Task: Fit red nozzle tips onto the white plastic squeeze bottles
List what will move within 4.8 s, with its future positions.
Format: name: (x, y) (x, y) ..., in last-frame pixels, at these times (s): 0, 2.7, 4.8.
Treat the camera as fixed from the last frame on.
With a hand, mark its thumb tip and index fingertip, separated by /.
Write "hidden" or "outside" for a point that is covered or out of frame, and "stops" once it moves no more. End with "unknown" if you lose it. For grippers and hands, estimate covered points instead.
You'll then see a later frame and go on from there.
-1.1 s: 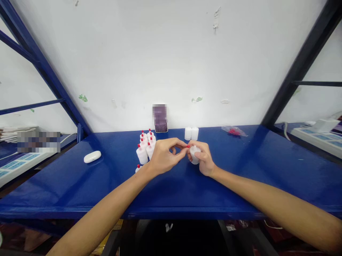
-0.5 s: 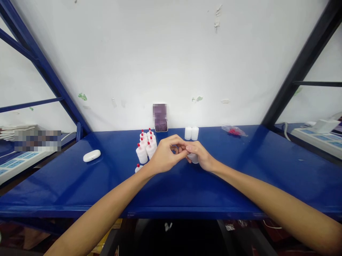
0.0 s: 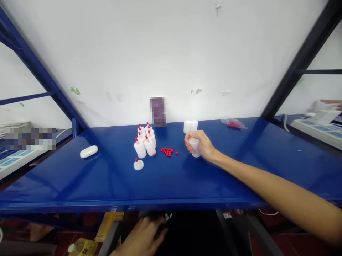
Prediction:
stack of white nozzle caps: (195, 147) (183, 149) (184, 149)
left hand: (164, 228)/(167, 227) (173, 149)/(169, 152) unknown
right hand: (190, 134)/(190, 145) (178, 150)/(175, 147) (178, 151)/(177, 152)

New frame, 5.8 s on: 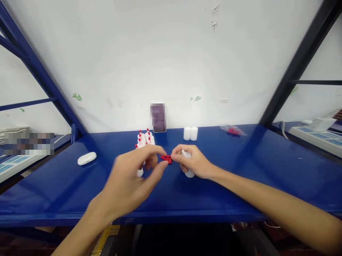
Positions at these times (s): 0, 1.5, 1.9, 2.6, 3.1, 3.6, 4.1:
stack of white nozzle caps: (188, 164) (192, 170) (188, 169) (186, 170) (185, 171) (184, 171) (188, 168)
white nozzle cap with red tip: hidden (188, 162) (141, 155) (137, 166) stops
left hand: (161, 165)/(162, 156) (191, 160)/(190, 163) (145, 153)/(141, 155) (138, 163)/(137, 155) (157, 173)/(156, 163) (156, 167)/(154, 165) (180, 157)/(179, 160)
right hand: (172, 156)/(173, 159) (183, 159)/(189, 174) (178, 155)/(179, 166) (177, 160)/(179, 171) (175, 161)/(178, 173) (175, 161)/(178, 173) (182, 150)/(182, 170)

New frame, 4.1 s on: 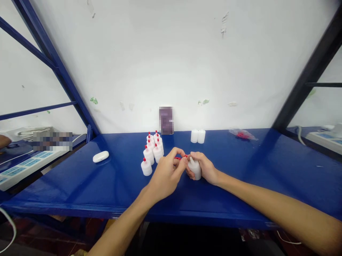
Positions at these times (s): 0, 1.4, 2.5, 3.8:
stack of white nozzle caps: (195, 169) (199, 157) (198, 161) hidden
white nozzle cap with red tip: (192, 161) (144, 161) stops
left hand: (188, 159)/(187, 162) (143, 158)/(140, 159) (171, 168)/(173, 166) (183, 175)/(187, 172)
right hand: (189, 152)/(190, 171) (184, 160)/(195, 163) (193, 154)/(193, 169) (182, 178)/(184, 183)

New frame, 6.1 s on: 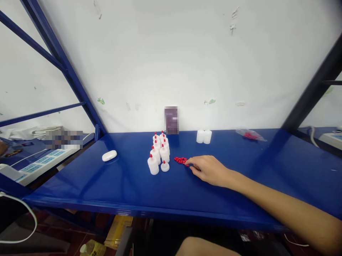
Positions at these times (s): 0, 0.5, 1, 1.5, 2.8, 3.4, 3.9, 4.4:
white nozzle cap with red tip: hidden hidden hidden (197, 170) hidden (177, 163) (164, 163) (165, 163)
right hand: (192, 168)/(185, 166) (192, 172)/(191, 171) (188, 168)/(190, 170) (190, 161)/(193, 171) (193, 173)/(192, 178) (192, 157)/(190, 168) (198, 157)/(198, 164) (220, 119)/(217, 125)

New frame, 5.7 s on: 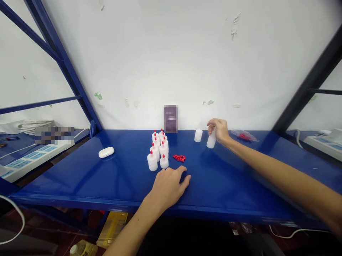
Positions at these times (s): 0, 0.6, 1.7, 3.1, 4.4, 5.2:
stack of white nozzle caps: (212, 139) (203, 154) (203, 164) (204, 169) hidden (203, 167)
left hand: (189, 177)/(186, 170) (186, 173)/(182, 160) (183, 172)/(183, 167) (201, 169)/(197, 167) (203, 172)/(205, 171) (164, 151)/(164, 150)
right hand: (210, 123)/(209, 126) (195, 143)/(195, 143) (194, 164)/(194, 168) (195, 175)/(202, 180) (196, 167)/(200, 180) (194, 156)/(200, 172)

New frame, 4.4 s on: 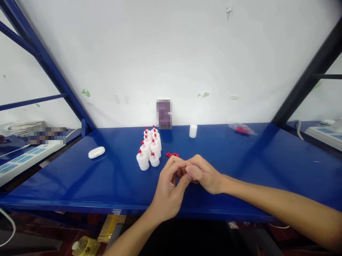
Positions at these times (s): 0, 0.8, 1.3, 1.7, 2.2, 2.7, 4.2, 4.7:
stack of white nozzle caps: hidden (194, 166) (195, 162) (196, 160) (197, 158) (195, 163) hidden (195, 179)
small red nozzle tip: hidden hidden hidden hidden hidden hidden (192, 174) (187, 169)
left hand: (193, 172)/(196, 171) (154, 150)/(154, 148) (153, 151)/(153, 146) (175, 167)/(178, 162) (174, 166)/(176, 158) (175, 168)/(179, 170) (194, 177)/(194, 171) (187, 169)/(186, 168)
right hand: (184, 168)/(191, 181) (185, 155)/(192, 171) (187, 149)/(193, 164) (184, 150)/(192, 158) (188, 140)/(191, 156) (189, 146)/(192, 162) (187, 180)/(191, 190) (187, 171)/(197, 184)

